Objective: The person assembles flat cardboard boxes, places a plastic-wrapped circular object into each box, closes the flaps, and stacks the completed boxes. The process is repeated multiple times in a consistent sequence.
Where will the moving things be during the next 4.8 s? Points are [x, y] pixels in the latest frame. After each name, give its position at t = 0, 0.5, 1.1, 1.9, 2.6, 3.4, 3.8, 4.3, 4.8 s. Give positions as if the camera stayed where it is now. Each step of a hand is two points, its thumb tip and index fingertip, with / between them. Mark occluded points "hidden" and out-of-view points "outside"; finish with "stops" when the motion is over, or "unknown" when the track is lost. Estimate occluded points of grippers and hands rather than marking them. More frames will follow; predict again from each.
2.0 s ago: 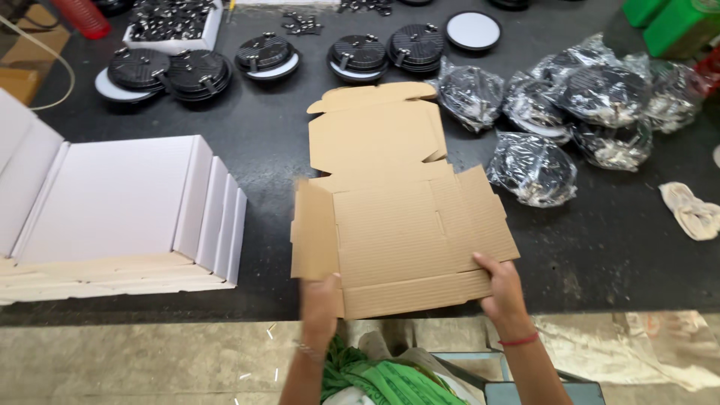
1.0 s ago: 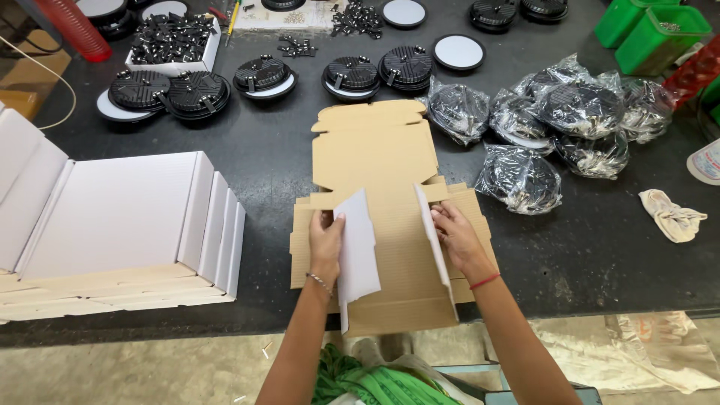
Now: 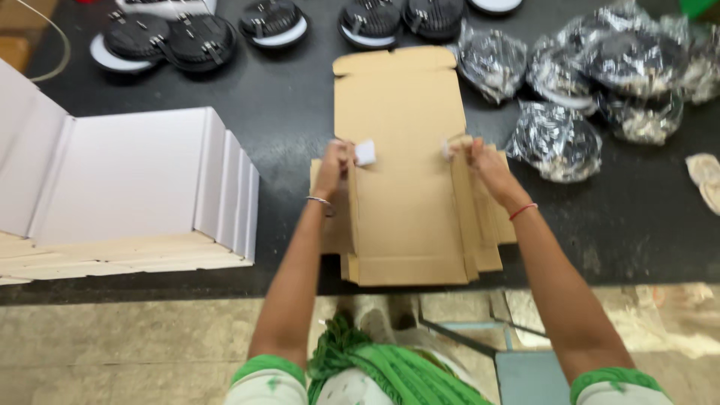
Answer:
left hand: [341, 134]/[357, 140] [390, 300]/[389, 280] [347, 259]/[343, 234] [330, 147]/[355, 163] [375, 183]/[353, 168] [352, 209]/[336, 181] [361, 202]/[336, 169] [472, 243]/[454, 162] [481, 246]/[463, 172]
right hand: [478, 143]/[455, 158] [446, 298]/[450, 279] [436, 269]/[418, 255] [431, 256]/[419, 248] [408, 267]/[397, 256] [392, 266]/[393, 257] [396, 268]/[395, 250] [522, 195]/[499, 195] [504, 203]/[483, 201]

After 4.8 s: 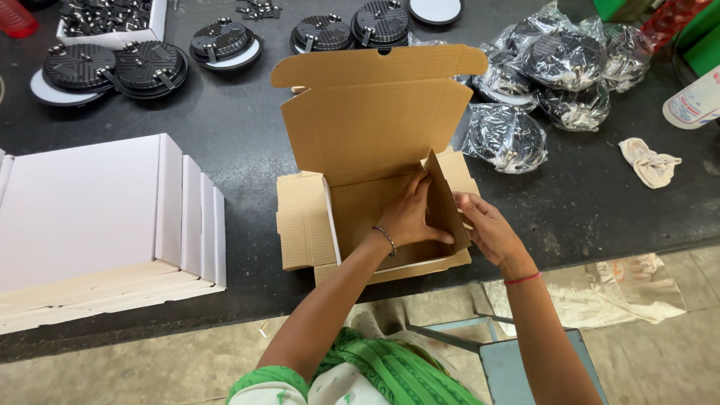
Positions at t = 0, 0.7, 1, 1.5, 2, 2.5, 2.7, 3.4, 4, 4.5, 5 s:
white and brown cardboard box: [380, 197] [378, 195] [371, 199] [379, 194] [381, 195] [381, 195] [381, 195] [386, 203] [385, 218] [377, 157] [373, 142]
plastic-wrapped round black light: [505, 137] [505, 137] [505, 137] [505, 137] [506, 137] [380, 204] [378, 214] [382, 216] hidden hidden hidden
left hand: [452, 243]/[427, 174] [396, 212]/[388, 172] [421, 193]/[429, 193] [416, 196]/[431, 179] [300, 214]/[300, 200] [274, 210]/[273, 199] [287, 189]/[261, 168] [320, 175]/[317, 144] [360, 287]/[343, 238] [326, 158]/[290, 124] [306, 99]/[305, 100]
right hand: [467, 199]/[448, 200] [416, 219]/[437, 199] [423, 218]/[435, 209] [481, 175]/[503, 151] [518, 166]/[527, 140] [412, 238]/[395, 211] [410, 231]/[397, 205] [447, 158]/[442, 144] [451, 257]/[435, 211] [441, 137]/[446, 111] [454, 90]/[447, 83]

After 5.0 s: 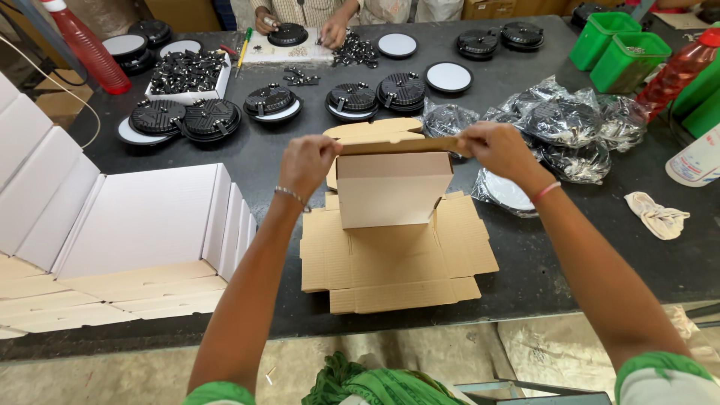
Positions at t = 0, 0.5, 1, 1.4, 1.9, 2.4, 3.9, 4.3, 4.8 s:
white and brown cardboard box: [391, 182] [392, 180] [392, 181] [390, 184] [391, 184] [395, 186] [153, 202] [149, 202] [129, 207]
left hand: [337, 145]/[335, 146] [341, 135]/[337, 147] [342, 139]/[338, 149] [344, 164]/[338, 150] [342, 181]/[340, 181] [365, 192]/[352, 150] [241, 240]/[143, 245] [228, 247]/[139, 249] [318, 291]/[284, 277]
right hand: [463, 143]/[457, 137] [453, 139]/[449, 135] [456, 149]/[453, 137] [449, 173]/[448, 146] [449, 181]/[447, 168] [414, 256]/[409, 257] [239, 146]/[235, 146] [237, 155]/[230, 148] [456, 251]/[486, 234]

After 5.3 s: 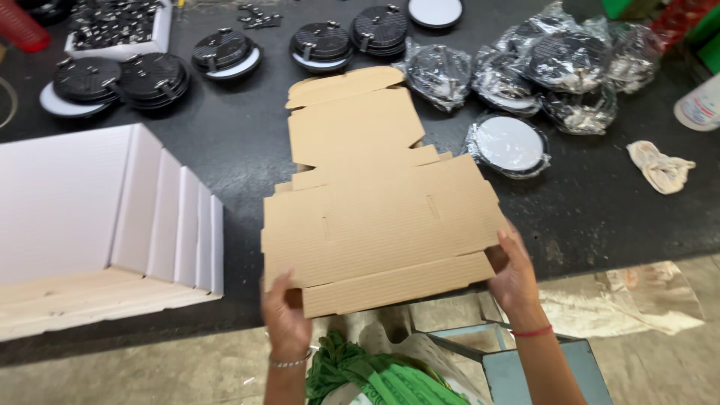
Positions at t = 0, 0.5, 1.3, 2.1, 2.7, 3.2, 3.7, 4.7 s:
left hand: [286, 274]/[284, 261] [389, 262]/[349, 228] [315, 185]/[319, 186] [344, 175]/[335, 170] [259, 238]/[277, 237] [328, 287]/[330, 254] [256, 217]/[265, 200] [311, 186]/[307, 174]
right hand: [499, 238]/[488, 226] [401, 257]/[415, 215] [427, 180]/[422, 171] [389, 173]/[390, 165] [491, 208]/[465, 214] [386, 298]/[384, 278] [398, 263]/[387, 258] [389, 272]/[350, 262]

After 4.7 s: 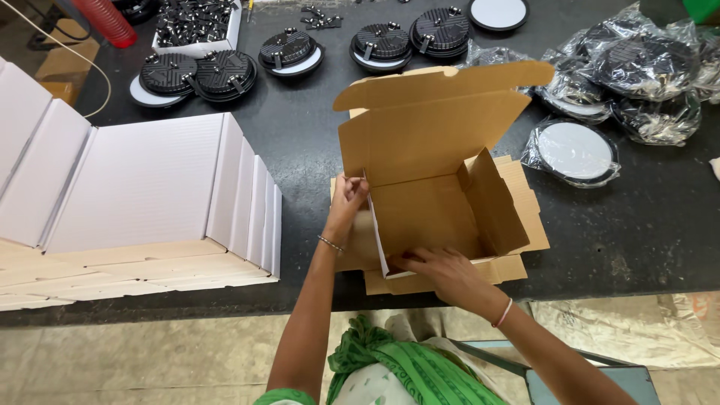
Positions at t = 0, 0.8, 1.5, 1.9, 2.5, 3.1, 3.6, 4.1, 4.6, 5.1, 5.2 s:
white and brown cardboard box: [425, 200] [420, 198] [416, 195] [416, 190] [417, 192] [410, 204] [403, 204] [409, 202] [421, 199] [419, 191] [419, 193]
plastic-wrapped round black light: [575, 152] [575, 152] [575, 152] [575, 152] [575, 152] [575, 152] [575, 152] [574, 146] [455, 201] [422, 220] [422, 220]
left hand: [364, 182]/[359, 171] [369, 210]/[357, 198] [365, 218]/[346, 191] [488, 234]/[457, 160] [484, 226]/[464, 167] [458, 193]/[472, 192] [462, 191]/[463, 196] [448, 198]/[478, 191] [319, 175]/[309, 160] [354, 129]/[334, 127] [360, 128]/[340, 121]
right hand: [437, 274]/[398, 261] [418, 270]/[415, 265] [423, 265]/[426, 248] [537, 182]/[516, 188] [481, 204]/[475, 198] [461, 216]/[474, 206] [461, 217]/[470, 209] [559, 168]/[559, 153] [500, 179]/[492, 173] [476, 111]/[495, 105] [471, 114]/[485, 96]

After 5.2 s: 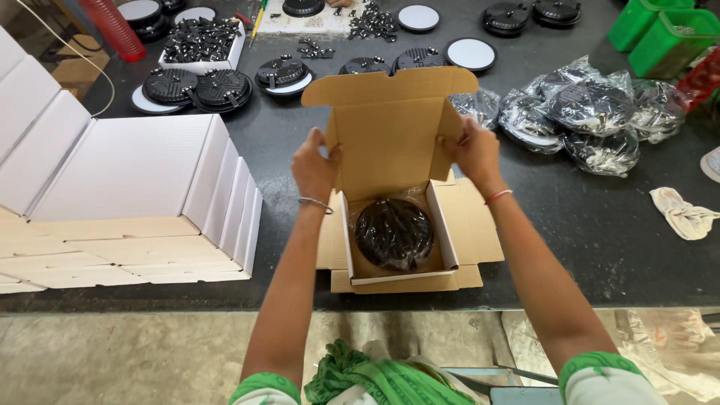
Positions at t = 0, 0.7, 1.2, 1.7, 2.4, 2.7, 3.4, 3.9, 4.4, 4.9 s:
white and brown cardboard box: [394, 208] [398, 247] [398, 209] [394, 178] [395, 172] [396, 178] [396, 182] [383, 169] [201, 144] [164, 147]
left hand: [341, 144]/[323, 135] [362, 306]/[355, 254] [339, 214]/[315, 182] [336, 150]/[336, 143] [341, 124]/[340, 128] [342, 143]/[340, 135] [351, 171]/[338, 162] [310, 215]/[325, 191] [182, 248]/[72, 235] [219, 216]/[123, 205]
right hand: [440, 137]/[452, 123] [456, 293]/[439, 235] [465, 207]/[465, 171] [467, 152]/[461, 142] [460, 133]/[458, 129] [458, 153]/[456, 136] [457, 178]/[458, 166] [434, 166]/[417, 165] [226, 126]/[229, 108] [222, 162]/[214, 119]

